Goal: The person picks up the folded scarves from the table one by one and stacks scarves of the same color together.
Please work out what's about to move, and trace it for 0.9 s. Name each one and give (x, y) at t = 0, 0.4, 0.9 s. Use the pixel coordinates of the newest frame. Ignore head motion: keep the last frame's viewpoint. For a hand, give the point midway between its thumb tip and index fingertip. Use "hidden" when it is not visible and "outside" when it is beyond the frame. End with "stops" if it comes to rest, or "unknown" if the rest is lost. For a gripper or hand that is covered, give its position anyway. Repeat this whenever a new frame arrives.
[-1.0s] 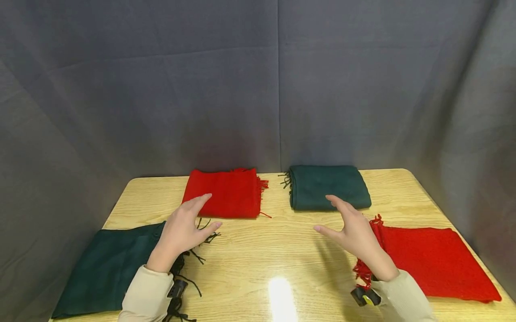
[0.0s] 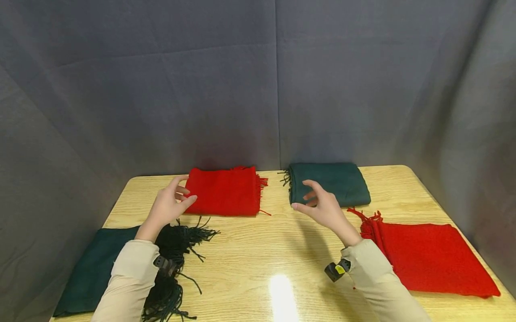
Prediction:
left hand: (198, 186) (194, 178) (186, 171)
right hand: (297, 192) (293, 185) (288, 178)

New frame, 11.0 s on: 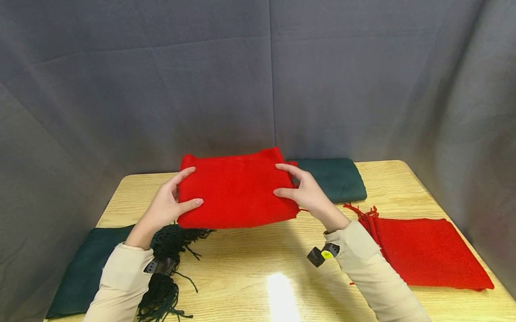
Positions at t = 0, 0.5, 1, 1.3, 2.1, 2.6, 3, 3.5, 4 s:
folded red scarf: (237, 191) (244, 195) (252, 201) (257, 205) (262, 221) (265, 230) (268, 237) (270, 245) (271, 253)
left hand: (204, 184) (209, 187) (216, 193) (219, 197) (227, 211) (229, 219) (232, 225) (236, 232) (239, 240)
right hand: (275, 177) (283, 180) (290, 186) (294, 190) (299, 206) (300, 214) (301, 223) (304, 230) (304, 238)

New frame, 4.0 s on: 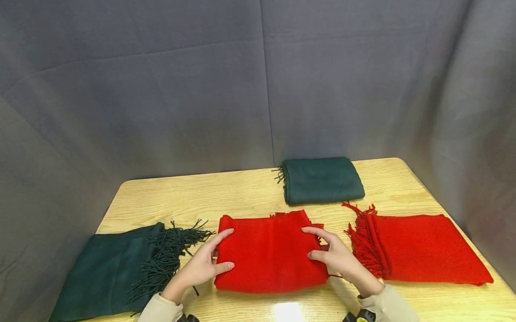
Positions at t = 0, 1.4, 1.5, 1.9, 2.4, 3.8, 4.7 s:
folded red scarf: (270, 253) (271, 264) stops
left hand: (238, 241) (232, 253) (230, 251) (226, 243) (236, 238) (272, 236) (296, 225)
right hand: (303, 237) (308, 249) (310, 249) (321, 244) (329, 244) (355, 238) (379, 230)

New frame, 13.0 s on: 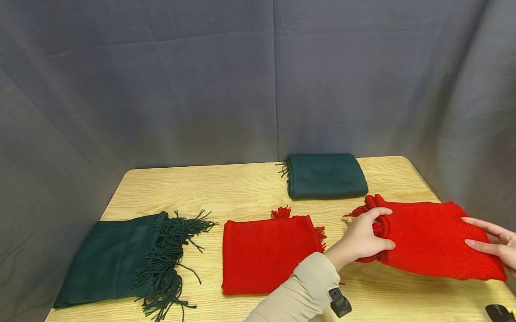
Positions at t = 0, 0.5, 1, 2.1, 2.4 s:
folded red scarf with long fringe: (427, 240) (428, 238) (426, 234) (420, 229) (415, 229)
left hand: (387, 224) (388, 222) (385, 220) (374, 215) (369, 213)
right hand: (451, 226) (453, 224) (455, 219) (454, 213) (453, 214)

